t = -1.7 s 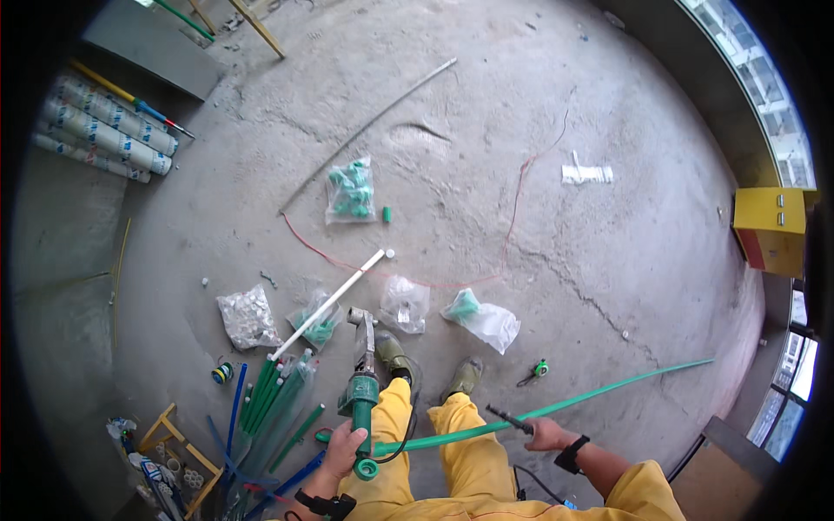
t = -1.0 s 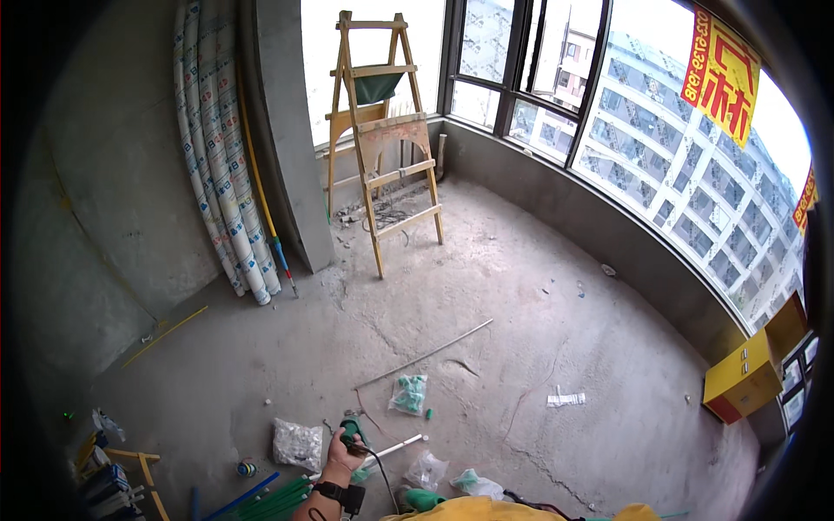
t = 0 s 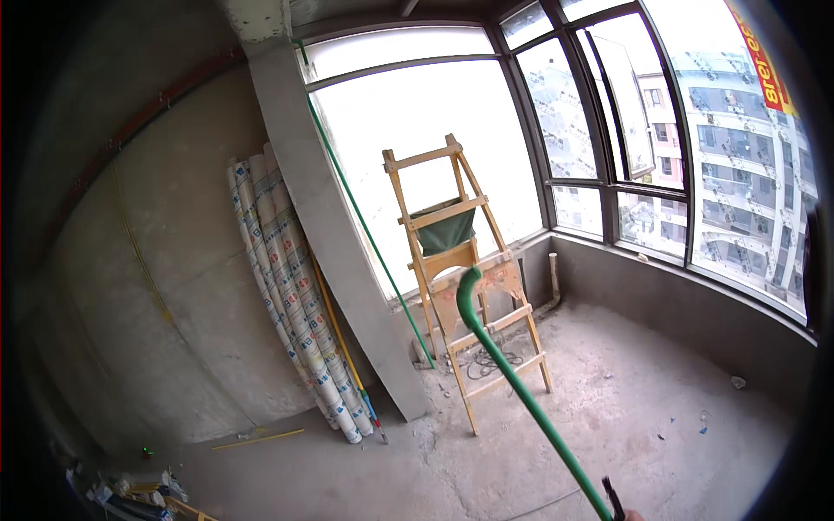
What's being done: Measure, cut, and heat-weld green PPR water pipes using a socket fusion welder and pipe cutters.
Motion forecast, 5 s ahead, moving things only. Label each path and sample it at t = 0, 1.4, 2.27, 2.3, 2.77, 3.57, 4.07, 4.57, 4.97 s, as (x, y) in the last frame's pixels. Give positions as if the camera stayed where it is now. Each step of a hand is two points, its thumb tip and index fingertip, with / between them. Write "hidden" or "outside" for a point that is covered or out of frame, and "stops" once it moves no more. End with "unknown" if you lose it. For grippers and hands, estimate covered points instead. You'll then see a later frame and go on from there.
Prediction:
green socket fusion welder: hidden (404, 343) (373, 304) (375, 308) (376, 410) hidden hidden hidden hidden
long green PPR pipe with bent end: (534, 406) (462, 206) (413, 182) (420, 183) (397, 185) (366, 187) (354, 180) (332, 194) (339, 194)
black pipe cutter: (612, 498) (483, 204) hidden hidden hidden (360, 128) (354, 140) (335, 173) (340, 171)
black welder power cord: hidden hidden (415, 332) (413, 336) (379, 434) hidden hidden hidden hidden
left hand: outside (424, 358)/(430, 368) (412, 315)/(401, 313) (411, 324)/(401, 323) (411, 407)/(403, 412) (347, 392)/(344, 393) (332, 373)/(327, 375) (344, 372)/(338, 374) (350, 364)/(344, 366)
right hand: outside (483, 228)/(485, 228) (387, 118)/(382, 121) (385, 115)/(381, 117) unknown

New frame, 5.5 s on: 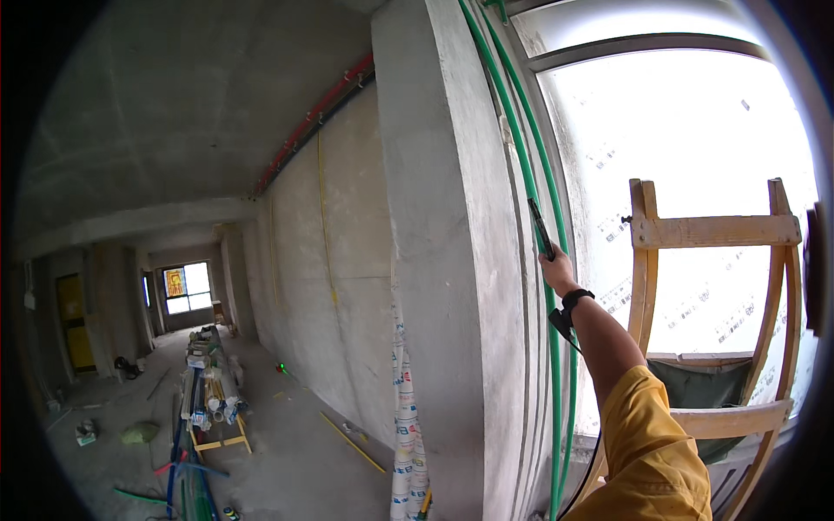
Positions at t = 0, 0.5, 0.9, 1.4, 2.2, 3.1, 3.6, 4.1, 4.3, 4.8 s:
green socket fusion welder: hidden hidden outside (591, 469) (754, 248) hidden hidden hidden hidden hidden
long green PPR pipe with bent end: (545, 260) (552, 300) stops
black pipe cutter: (542, 231) (583, 264) (668, 471) hidden hidden hidden hidden hidden hidden hidden
left hand: outside/(340, 519) outside outside outside (780, 306)/(760, 281) unknown
right hand: (540, 253)/(547, 243) (562, 305)/(562, 299) (651, 503)/(644, 509) unknown

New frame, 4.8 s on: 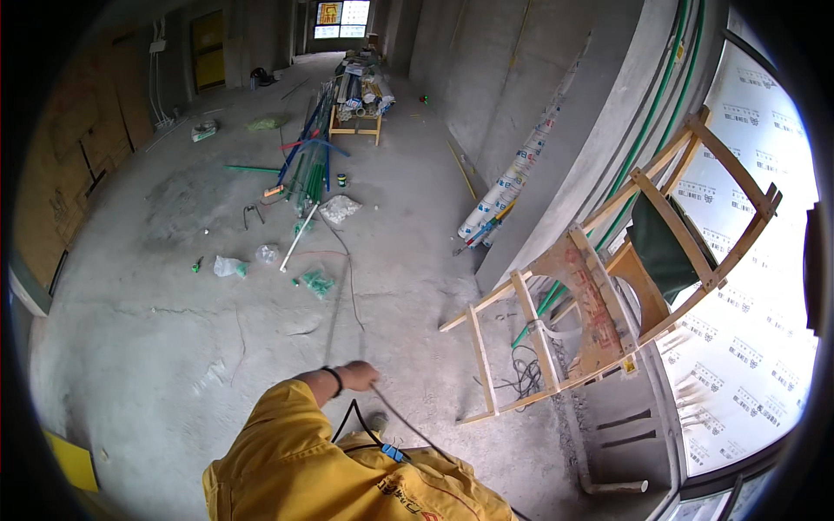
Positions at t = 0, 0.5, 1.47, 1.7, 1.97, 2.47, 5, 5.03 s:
green socket fusion welder: (705, 486) hidden (744, 457) (761, 432) (769, 401) (760, 345) (676, 274) (679, 275)
black pipe cutter: hidden hidden (739, 489) (755, 462) (766, 429) (759, 368) (682, 268) (684, 268)
black welder power cord: (380, 396) (490, 306) (720, 115) (793, 215) (764, 225) (757, 277) (696, 214) (699, 215)
left hand: (370, 387)/(371, 384) (490, 391)/(493, 383) (717, 119)/(710, 109) (754, 147)/(757, 140) (758, 145)/(761, 139) (735, 133)/(732, 134) (693, 115)/(687, 99) (687, 112)/(680, 95)
right hand: outside outside (731, 469)/(730, 465) (750, 444)/(750, 438) (762, 410)/(762, 405) (750, 344)/(749, 341) (680, 272)/(676, 277) (682, 272)/(678, 278)

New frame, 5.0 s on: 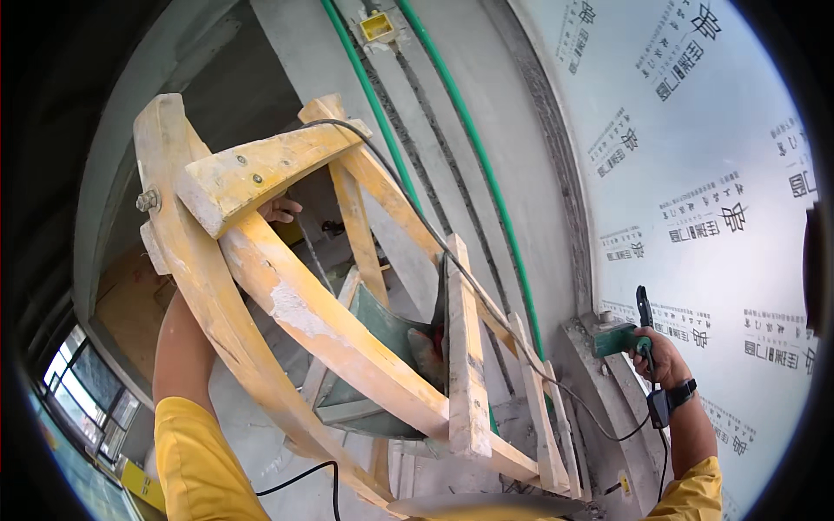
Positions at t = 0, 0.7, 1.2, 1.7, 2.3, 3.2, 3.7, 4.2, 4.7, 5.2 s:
green socket fusion welder: (618, 340) (556, 318) (533, 317) (542, 327) (542, 327) hidden hidden hidden hidden hidden
black pipe cutter: (644, 313) (586, 300) (549, 292) (606, 466) (594, 467) (623, 491) outside (269, 479) (257, 451) (327, 476)
black welder power cord: (450, 254) (452, 211) (459, 190) (389, 448) stops
left hand: (232, 224)/(226, 217) (280, 407)/(289, 412) (362, 434)/(381, 441) (365, 442)/(369, 439) (396, 451)/(394, 440) (356, 500)/(349, 491) outside outside/(267, 511) (259, 486)/(258, 479) outside
right hand: (635, 327)/(631, 341) (566, 291)/(567, 302) (550, 293)/(548, 308) (581, 472)/(582, 479) (571, 469)/(572, 471) (602, 503)/(602, 507) outside/(435, 520) (267, 503)/(267, 493) (253, 471)/(257, 466) (324, 480)/(324, 471)

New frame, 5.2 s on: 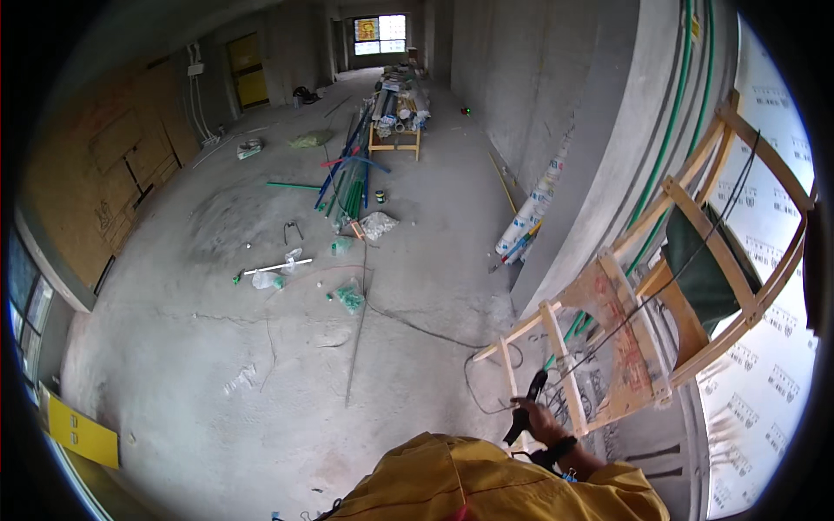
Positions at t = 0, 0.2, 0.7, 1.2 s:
black pipe cutter: (526, 406) (530, 414) (523, 369) (464, 354)
left hand: (337, 495)/(334, 490) (364, 484)/(359, 479) (355, 470)/(353, 468) (350, 423)/(346, 412)
right hand: (520, 414)/(514, 401) (519, 430)/(515, 424) (513, 370)/(508, 374) (456, 354)/(448, 357)

